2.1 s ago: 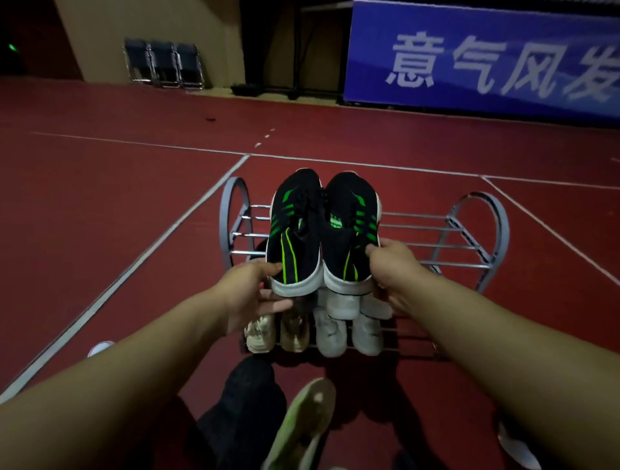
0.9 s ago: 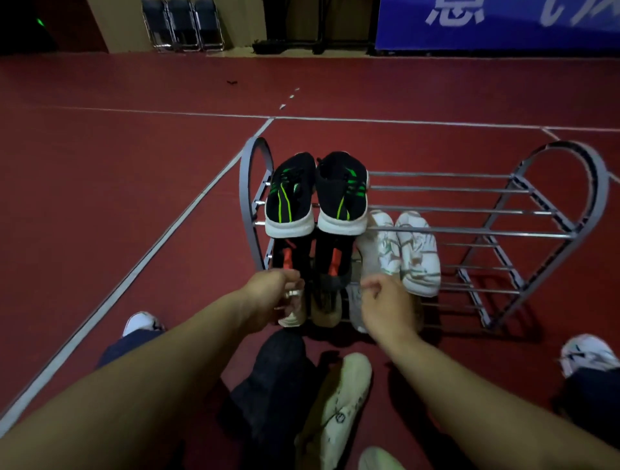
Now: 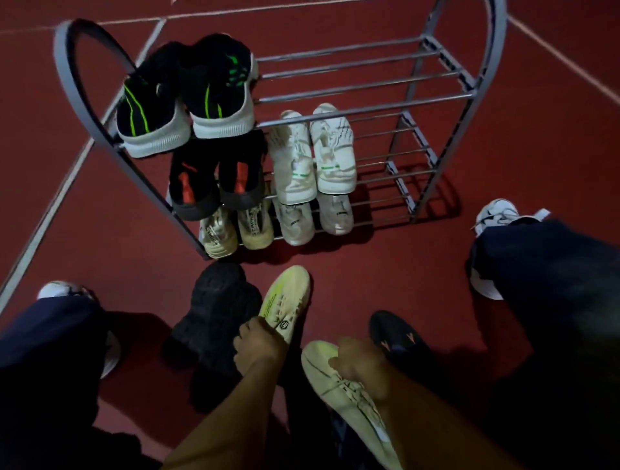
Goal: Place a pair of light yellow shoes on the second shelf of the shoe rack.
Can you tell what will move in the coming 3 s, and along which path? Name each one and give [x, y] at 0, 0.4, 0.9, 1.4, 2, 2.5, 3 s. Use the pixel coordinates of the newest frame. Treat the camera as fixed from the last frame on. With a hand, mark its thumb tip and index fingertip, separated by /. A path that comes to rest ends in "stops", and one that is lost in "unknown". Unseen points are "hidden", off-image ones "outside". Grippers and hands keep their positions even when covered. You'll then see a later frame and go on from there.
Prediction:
light yellow shoe: [283, 310] [285, 324] [284, 323] [314, 310] [340, 283] [368, 201] [374, 193]
light yellow shoe: [349, 399] [336, 342] [336, 335] [355, 306] [391, 273] [403, 198] [396, 192]
left hand: [277, 333]/[262, 323] [274, 339]/[262, 337] [276, 341]/[264, 333] [320, 357]/[315, 308] [316, 327]/[324, 284] [358, 236]/[354, 215] [371, 222]/[357, 233]
right hand: [330, 359]/[341, 347] [361, 291]/[370, 290] [349, 339]/[360, 324] [355, 314]/[354, 312] [388, 310]/[404, 290] [416, 217]/[413, 206] [421, 229]/[410, 239]

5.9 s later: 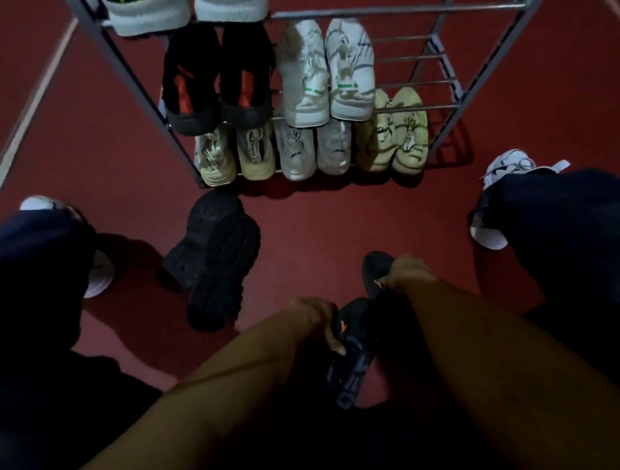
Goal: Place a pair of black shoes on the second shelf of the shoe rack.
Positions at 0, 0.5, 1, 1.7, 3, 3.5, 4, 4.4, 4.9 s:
black shoe with small orange marks: hidden [305, 280] [317, 269] [311, 254] [392, 86] [399, 77] [399, 78] [396, 68] [394, 76]
black shoe with small orange marks: hidden hidden [358, 257] [352, 245] [451, 71] [461, 43] [455, 45] [453, 50] [453, 50]

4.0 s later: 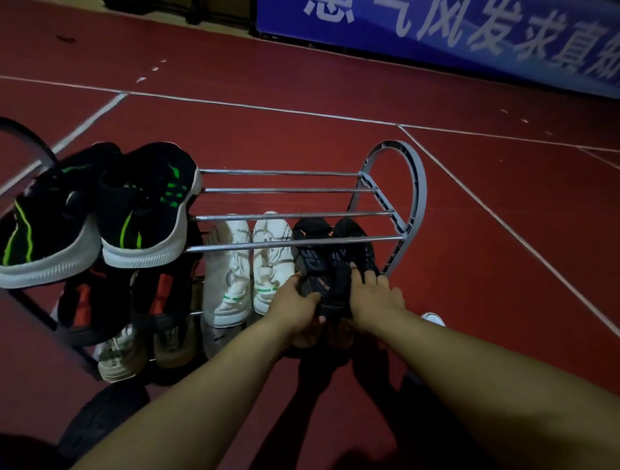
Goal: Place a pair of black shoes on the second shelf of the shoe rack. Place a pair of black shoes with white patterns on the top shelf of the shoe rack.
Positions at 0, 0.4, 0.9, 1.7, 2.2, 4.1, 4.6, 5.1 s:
black shoe with small orange marks: [320, 264] [313, 261] [311, 263] [310, 258] [308, 261] [309, 290] stops
black shoe with white patterns: [102, 412] [102, 412] [102, 412] [102, 412] [102, 412] [102, 412] [160, 431] [213, 449]
black shoe with white patterns: hidden hidden hidden hidden hidden [184, 448] [238, 450] [288, 451]
left hand: [319, 293]/[311, 274] [308, 301]/[303, 297] [282, 317]/[278, 279] [271, 307]/[277, 278] [280, 318]/[281, 279] outside/[210, 466] unknown
right hand: [350, 319]/[354, 263] [311, 321]/[307, 257] [304, 323]/[310, 263] [304, 310]/[309, 265] [285, 300]/[318, 249] outside unknown

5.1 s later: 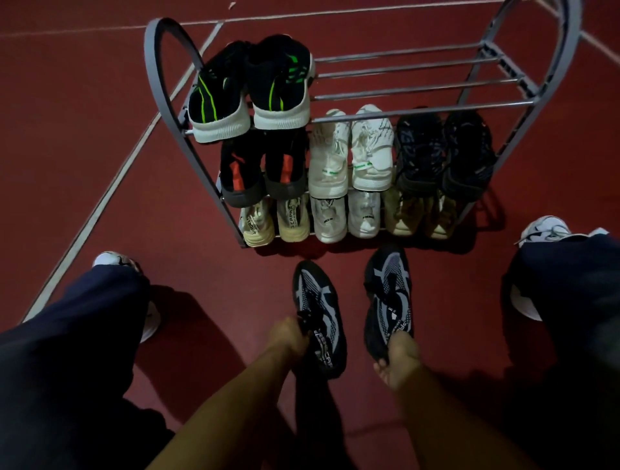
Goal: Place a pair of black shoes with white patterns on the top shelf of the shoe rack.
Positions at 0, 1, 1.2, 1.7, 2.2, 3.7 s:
black shoe with white patterns: [319, 318] [295, 318] [296, 318] [310, 319] [302, 282] [353, 63]
black shoe with white patterns: [389, 300] [356, 320] [360, 324] [352, 323] [381, 290] [406, 66]
left hand: [309, 332]/[304, 333] [295, 343]/[283, 328] [290, 321]/[295, 333] [307, 350]/[313, 347] [286, 301]/[300, 300] [355, 89]/[368, 119]
right hand: [391, 342]/[378, 347] [383, 315]/[383, 310] [388, 347]/[388, 350] [357, 349]/[361, 351] [399, 287]/[397, 302] [425, 76]/[426, 74]

